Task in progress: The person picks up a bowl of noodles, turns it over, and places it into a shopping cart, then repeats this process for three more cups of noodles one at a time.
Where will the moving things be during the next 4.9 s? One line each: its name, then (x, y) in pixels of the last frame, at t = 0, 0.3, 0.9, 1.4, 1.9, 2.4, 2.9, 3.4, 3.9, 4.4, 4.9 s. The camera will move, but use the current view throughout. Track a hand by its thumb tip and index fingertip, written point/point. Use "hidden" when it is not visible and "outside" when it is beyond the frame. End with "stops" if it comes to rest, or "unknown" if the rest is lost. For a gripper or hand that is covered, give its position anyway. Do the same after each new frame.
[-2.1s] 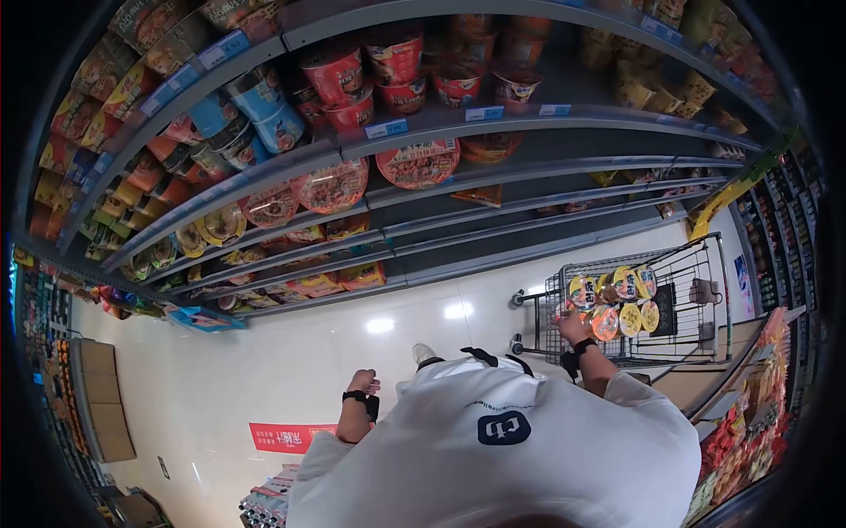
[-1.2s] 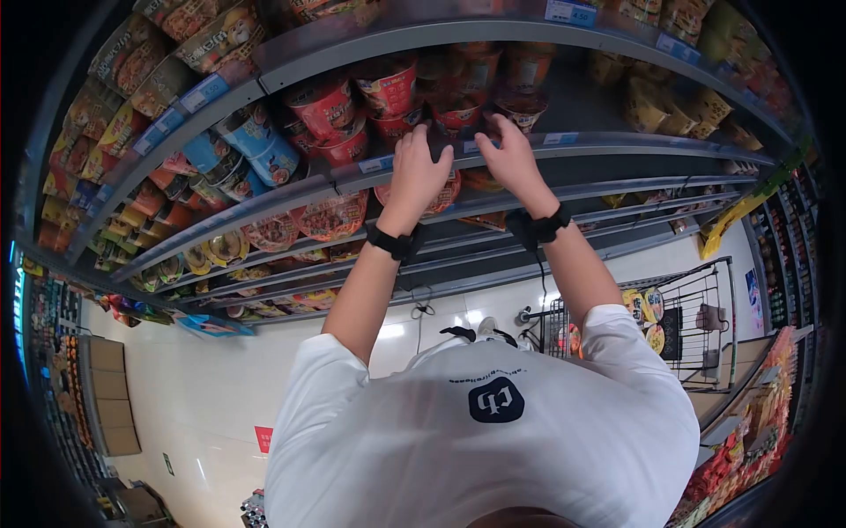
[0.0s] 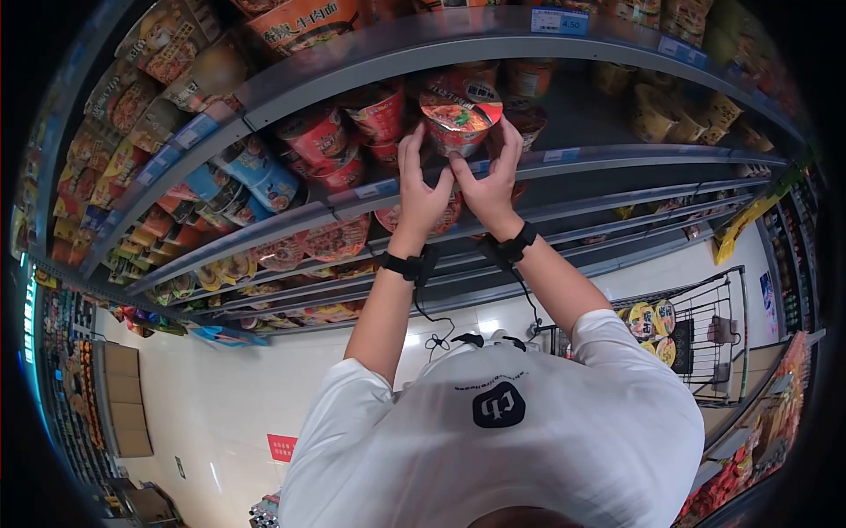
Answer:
red instant noodle cup: (460, 121) (437, 144) (429, 236) (437, 267) (488, 298) (498, 313) (508, 311) (579, 328) (627, 355) (615, 377) (592, 353)
left hand: (450, 167)/(421, 124) (454, 186)/(406, 139) (419, 267)/(388, 217) (413, 293)/(402, 254) (474, 316)/(455, 275) (487, 320)/(478, 288) (494, 318)/(491, 293) (569, 350)/(566, 313) (625, 383)/(626, 335) (609, 390)/(622, 359) (593, 347)/(591, 340)
right hand: (456, 154)/(498, 117) (454, 181)/(484, 125) (422, 257)/(450, 209) (425, 294)/(444, 253) (489, 322)/(506, 274) (513, 328)/(518, 286) (527, 326)/(525, 290) (590, 360)/(607, 308) (627, 389)/(649, 349) (614, 385)/(620, 380) (590, 358)/(597, 358)

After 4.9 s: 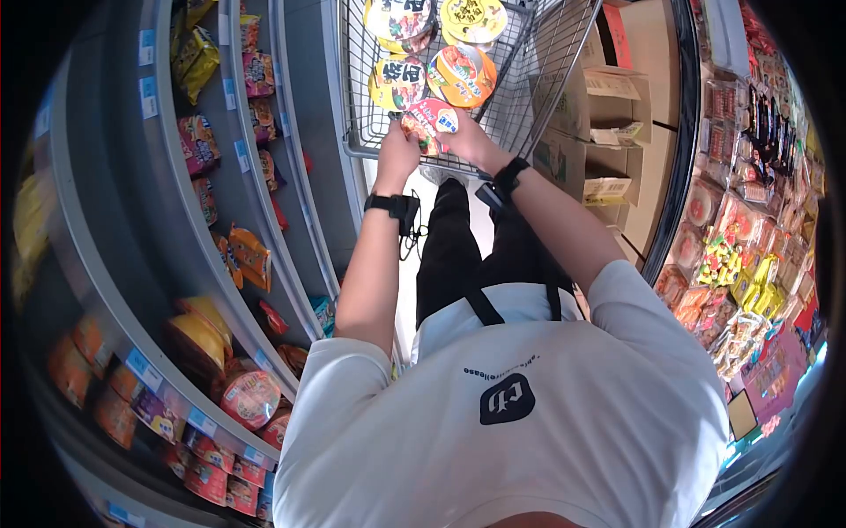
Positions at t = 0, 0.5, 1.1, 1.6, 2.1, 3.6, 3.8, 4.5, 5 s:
red instant noodle cup: (206, 480) (206, 480) (206, 480) (206, 480) (206, 480) (210, 479) (211, 480) (264, 482) (302, 470)
left hand: (415, 131)/(405, 126) (420, 130)/(413, 128) (364, 187)/(366, 179) (427, 329)/(430, 328) (474, 326)/(479, 324) (236, 491)/(229, 490) (229, 488)/(226, 497) (284, 499)/(262, 485) (318, 493)/(295, 473)
right hand: (436, 136)/(441, 110) (440, 128)/(445, 114) (472, 140)/(477, 126) (490, 185)/(480, 168) (497, 184)/(494, 166) (231, 492)/(189, 480) (234, 498)/(190, 493) (265, 508)/(247, 490) (304, 493)/(277, 469)

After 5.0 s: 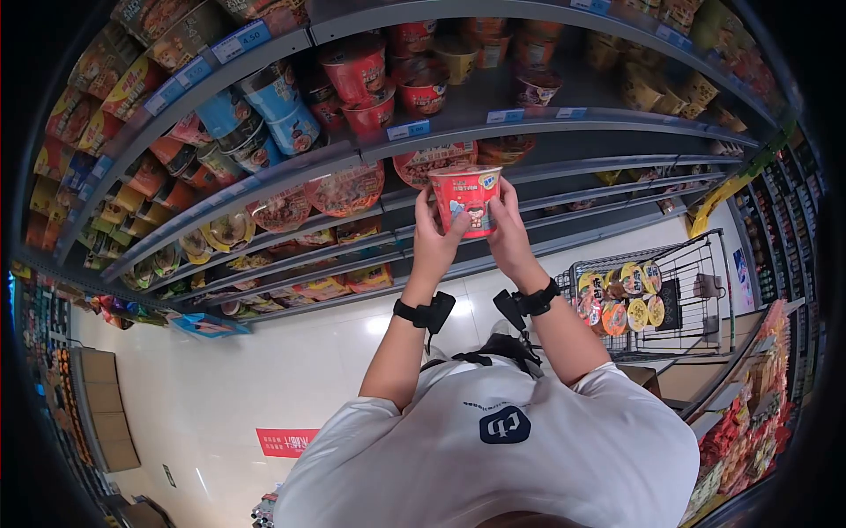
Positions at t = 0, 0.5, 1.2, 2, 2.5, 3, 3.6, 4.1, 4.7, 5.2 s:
red instant noodle cup: (465, 201) (505, 193) (533, 195) (540, 213) (555, 231) (601, 252) (632, 283) (623, 288) (609, 282) (608, 283)
left hand: (465, 212)/(443, 184) (496, 200)/(477, 177) (523, 213)/(501, 191) (534, 221)/(509, 198) (555, 236)/(541, 210) (587, 237)/(587, 232) (626, 292)/(626, 273) (612, 291)/(618, 276) (605, 285)/(605, 270) (598, 278)/(596, 272)
right hand: (493, 197)/(491, 175) (539, 192)/(528, 170) (555, 206)/(547, 177) (555, 230)/(560, 192) (565, 253)/(581, 216) (617, 266)/(626, 241) (624, 295)/(648, 292) (622, 294)/(634, 297) (609, 289)/(617, 294) (613, 301)/(618, 300)

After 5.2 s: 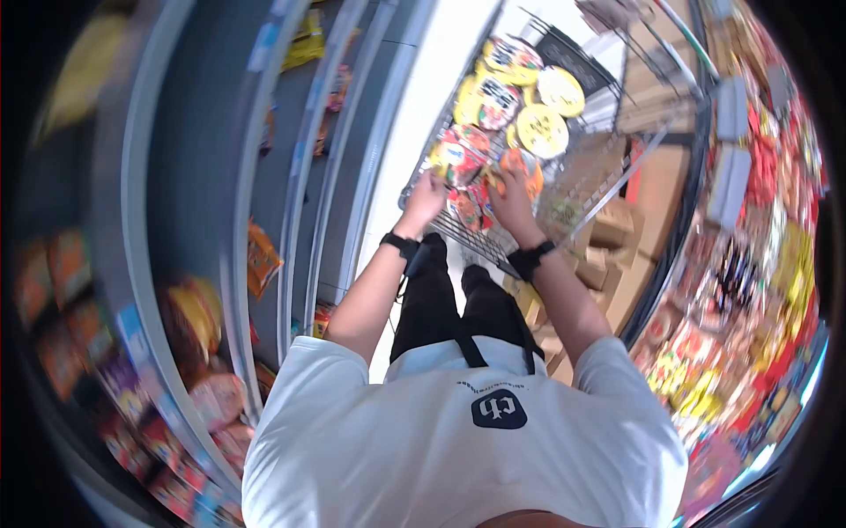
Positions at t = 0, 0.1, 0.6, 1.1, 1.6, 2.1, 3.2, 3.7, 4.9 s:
red instant noodle cup: (119, 440) (119, 440) (119, 440) (119, 440) (119, 440) (119, 440) (124, 452) (176, 497) (253, 497)
left hand: (441, 181)/(434, 169) (427, 201)/(423, 191) (406, 382)/(405, 384) (433, 408)/(438, 408) (371, 424)/(373, 418) (248, 527)/(228, 521) (135, 459)/(127, 477) (198, 506)/(180, 523) (264, 522)/(242, 499)
right hand: (490, 188)/(496, 173) (490, 208)/(491, 196) (471, 260)/(465, 247) (411, 312)/(405, 294) (354, 375)/(347, 365) (191, 488)/(179, 477) (134, 476)/(107, 466) (193, 525)/(148, 495) outside/(232, 499)

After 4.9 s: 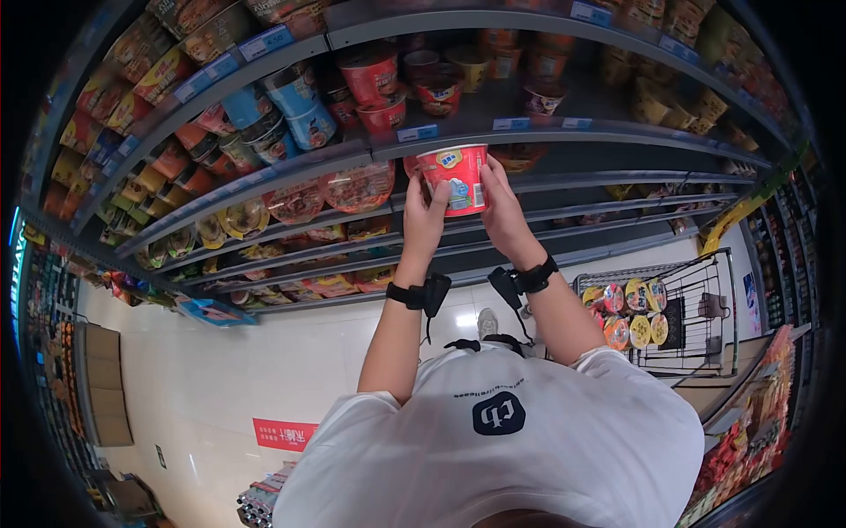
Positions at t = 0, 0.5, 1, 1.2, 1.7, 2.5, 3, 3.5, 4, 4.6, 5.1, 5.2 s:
red instant noodle cup: (453, 180) (465, 155) (453, 152) (446, 170) (501, 209) (623, 222) (654, 249) (656, 267) (647, 285) (647, 282) stops
left hand: (448, 183)/(436, 165) (457, 159)/(448, 147) (429, 158)/(431, 150) (428, 177)/(425, 164) (465, 204)/(464, 189) (630, 221)/(621, 211) (655, 238)/(651, 241) (656, 252)/(651, 258) (641, 292)/(652, 269) (640, 290)/(659, 267) (641, 289)/(654, 265) (644, 285)/(652, 266)
right hand: (483, 169)/(476, 155) (499, 148)/(488, 137) (481, 154)/(483, 132) (462, 181)/(479, 146) (509, 226)/(520, 193) (630, 242)/(645, 226) (661, 254)/(669, 258) (668, 268)/(668, 275) (641, 286)/(662, 297) (637, 286)/(666, 288) (642, 278)/(669, 288) (642, 279)/(666, 284)

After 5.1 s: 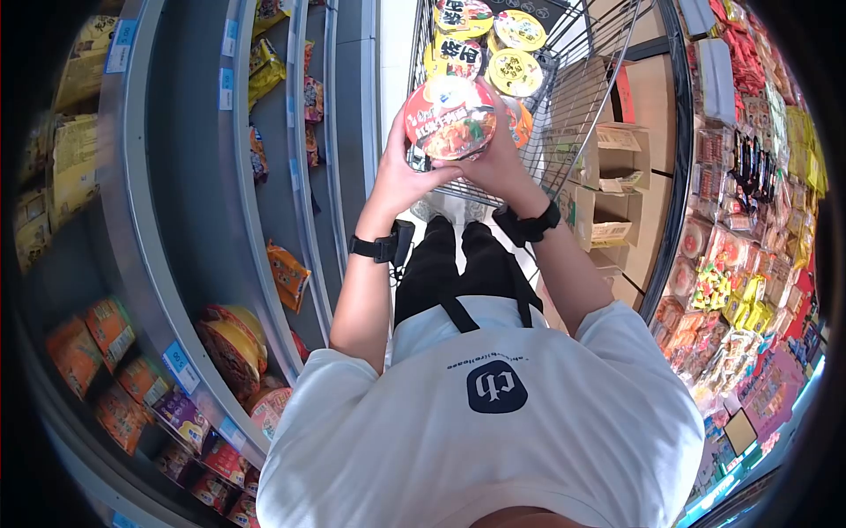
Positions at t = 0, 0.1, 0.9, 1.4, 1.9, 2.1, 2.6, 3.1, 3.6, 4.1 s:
red instant noodle cup: (449, 120) (440, 124) (460, 129) (452, 141) (449, 108) (448, 106) (449, 103) (443, 111) (434, 156) (442, 152)
left hand: (461, 171)/(418, 101) (455, 160)/(417, 102) (428, 101)/(453, 135) (442, 125)/(435, 112) (441, 114)/(427, 96) (432, 124)/(422, 108) (414, 162)/(416, 158) (421, 168)/(420, 156) (449, 177)/(411, 137) (443, 177)/(422, 131)
right hand: (439, 164)/(482, 83) (441, 172)/(470, 85) (484, 101)/(470, 125) (479, 124)/(463, 129) (471, 104)/(450, 118) (473, 120)/(458, 138) (449, 118)/(462, 81) (442, 120)/(455, 85) (457, 146)/(457, 147) (453, 151)/(450, 137)

